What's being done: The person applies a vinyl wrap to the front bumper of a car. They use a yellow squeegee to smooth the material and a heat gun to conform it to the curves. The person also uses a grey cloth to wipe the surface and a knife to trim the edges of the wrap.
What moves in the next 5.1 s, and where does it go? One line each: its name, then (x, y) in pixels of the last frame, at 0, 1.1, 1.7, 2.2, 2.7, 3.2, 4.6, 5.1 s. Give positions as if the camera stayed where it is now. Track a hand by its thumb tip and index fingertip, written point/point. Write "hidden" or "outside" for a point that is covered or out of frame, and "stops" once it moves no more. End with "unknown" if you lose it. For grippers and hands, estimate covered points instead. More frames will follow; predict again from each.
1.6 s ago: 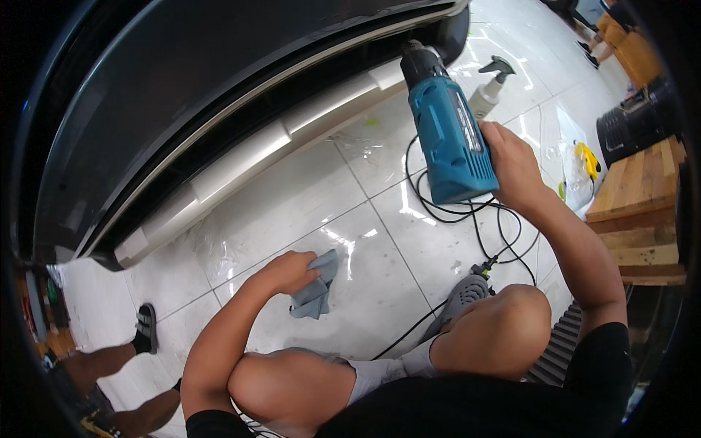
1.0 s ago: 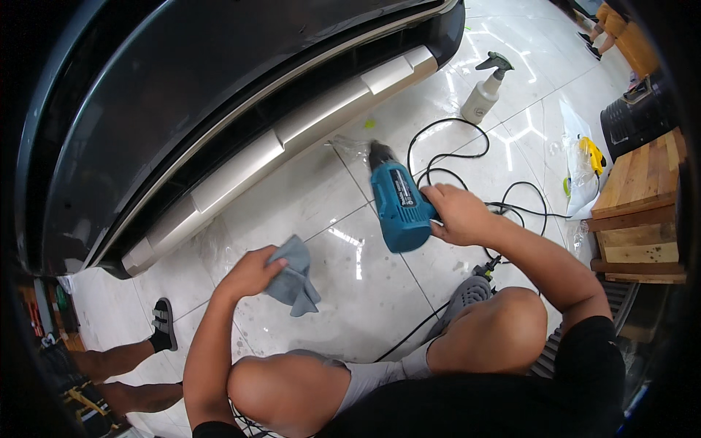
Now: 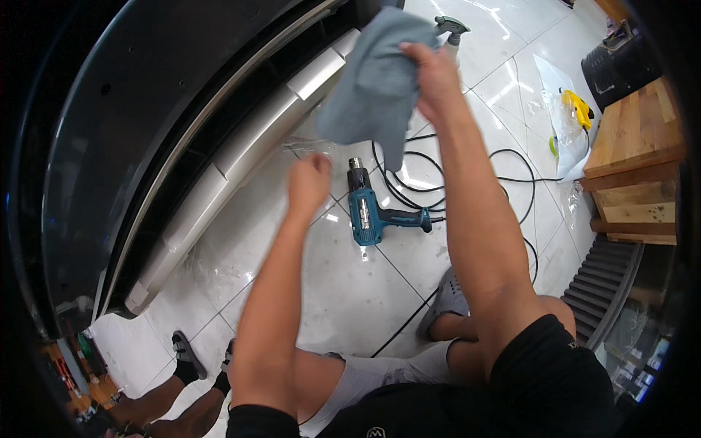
teal heat gun: (366, 214) (195, 341) (119, 397) hidden hidden hidden hidden hidden
grey cloth: (378, 85) (340, 69) (326, 71) (300, 86) (256, 125) (288, 103) (234, 156) (191, 196)
left hand: (335, 153)/(331, 159) (203, 374)/(175, 344) (132, 418)/(97, 397) unknown
right hand: (404, 44)/(399, 37) (359, 21)/(370, 13) (349, 21)/(363, 12) (327, 37)/(341, 27) (277, 81)/(295, 65) (305, 56)/(320, 44) (248, 108)/(263, 95) (201, 161)/(215, 145)

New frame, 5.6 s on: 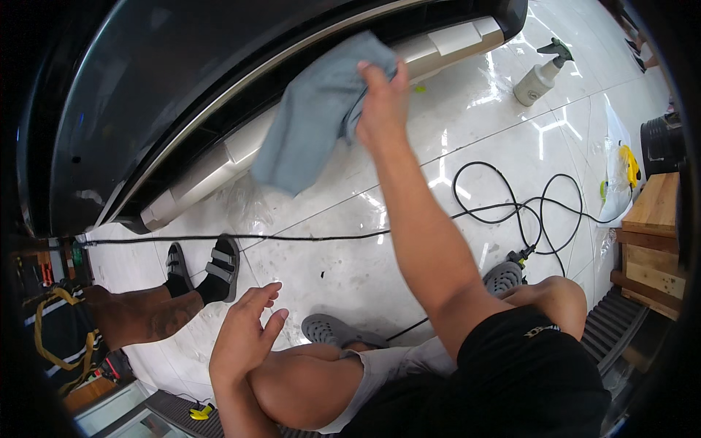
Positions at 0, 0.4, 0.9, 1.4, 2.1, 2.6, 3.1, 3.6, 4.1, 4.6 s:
grey cloth: (318, 112) (290, 115) (238, 146) (247, 145) (205, 172) (179, 193) (168, 203) (144, 214) (186, 237) (289, 202)
left hand: (284, 316)/(278, 287) (273, 329)/(267, 304) (259, 342)/(252, 317) (247, 338)/(242, 316) (272, 387)/(287, 379) outside/(181, 419) (154, 428)/(144, 418) (149, 412)/(143, 403) (178, 285)/(151, 264) (242, 179)/(255, 190)
right hand: (363, 62)/(369, 53) (322, 67)/(331, 57) (258, 103)/(274, 90) (267, 108)/(276, 97) (214, 142)/(228, 128) (186, 163)/(201, 149) (171, 179)/(185, 162) (149, 198)/(162, 187) (185, 215)/(193, 193) (285, 197)/(280, 182)

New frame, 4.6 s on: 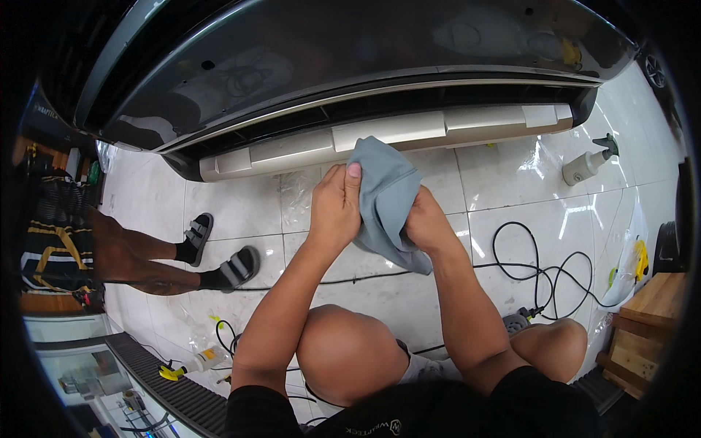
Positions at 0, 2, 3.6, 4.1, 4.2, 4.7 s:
grey cloth: (386, 201) (500, 122) hidden hidden hidden hidden
left hand: (359, 166)/(354, 180) (505, 111)/(506, 99) unknown
right hand: (385, 196)/(378, 181) (602, 261)/(595, 252) unknown

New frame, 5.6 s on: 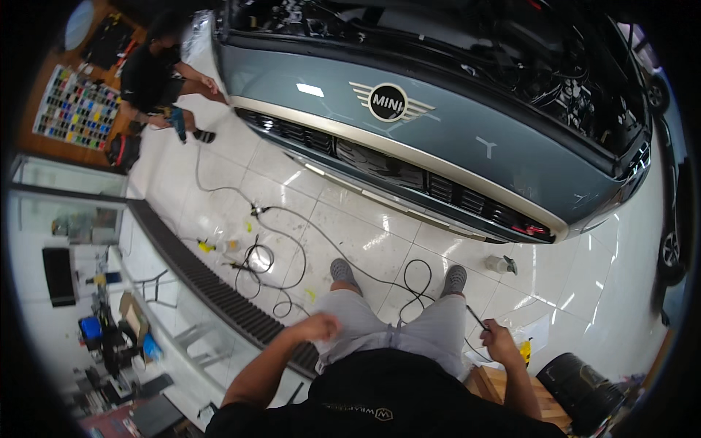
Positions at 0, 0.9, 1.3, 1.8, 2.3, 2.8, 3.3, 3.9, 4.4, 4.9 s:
slim metal utility knife: (478, 319) (390, 203) (381, 204) (380, 199) (379, 196) (378, 193) (356, 178) (348, 171) stops
left hand: (334, 322)/(336, 324) (340, 164)/(341, 158) (348, 162)/(351, 161) (344, 161)/(345, 162) stops
right hand: (485, 335)/(484, 326) (393, 216)/(395, 213) (379, 213)/(385, 211) (379, 209)/(382, 206) (378, 205)/(382, 202) (377, 202)/(381, 199) (360, 187)/(362, 182) (360, 185)/(355, 174) stops

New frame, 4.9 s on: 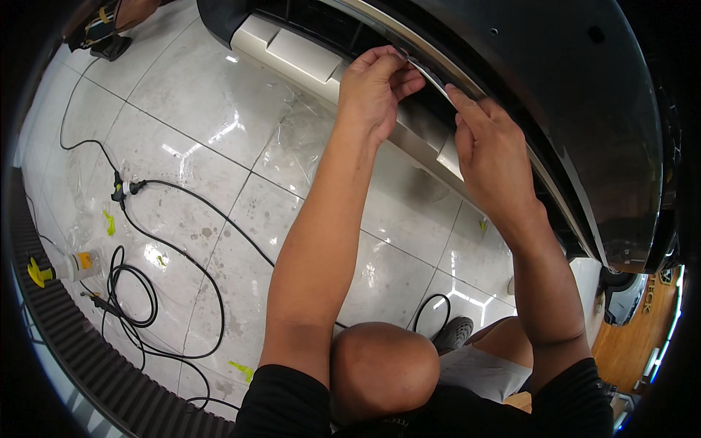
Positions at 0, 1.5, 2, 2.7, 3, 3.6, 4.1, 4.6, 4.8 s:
slim metal utility knife: (435, 83) (439, 84) (443, 86) (454, 107) (468, 140) (461, 117) (447, 95) stops
left hand: (400, 55)/(402, 51) (400, 53)/(401, 50) (397, 53)/(400, 49) (405, 56)/(405, 52) (405, 56)/(407, 53) (411, 68)/(415, 65) (410, 62)/(416, 57) (406, 60)/(415, 56) (406, 58)/(413, 54)
right hand: (466, 124)/(452, 92) (468, 127)/(456, 92) (472, 133)/(462, 100) (478, 146)/(471, 118) (485, 175)/(483, 161) (474, 153)/(474, 126) (470, 139)/(462, 103) (467, 131)/(458, 99) (468, 130)/(459, 99)

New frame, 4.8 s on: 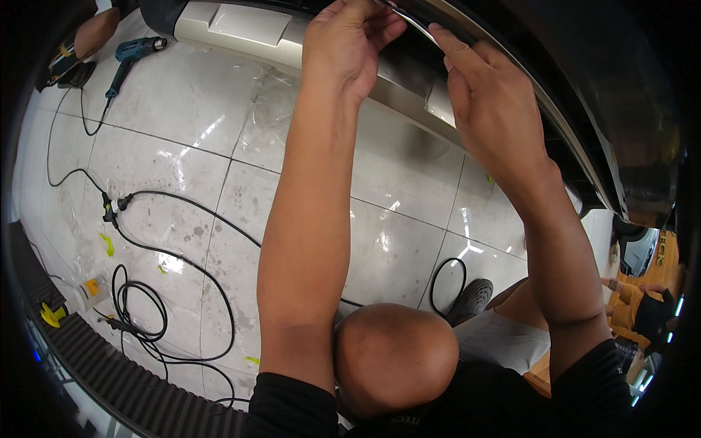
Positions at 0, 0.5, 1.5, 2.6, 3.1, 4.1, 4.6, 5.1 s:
slim metal utility knife: (418, 26) (419, 26) (439, 39) (475, 64) (485, 74) (511, 99) hidden hidden
left hand: (368, 1)/outside outside outside outside outside (442, 43)/(446, 41) (421, 34)/(427, 33) (413, 36)/(419, 34)
right hand: (457, 69)/(439, 34) (454, 63)/(441, 29) (466, 75)/(459, 39) (498, 103)/(494, 68) (509, 112)/(506, 78) (525, 133)/(530, 113) (529, 127)/(529, 119) (541, 137)/(541, 118)

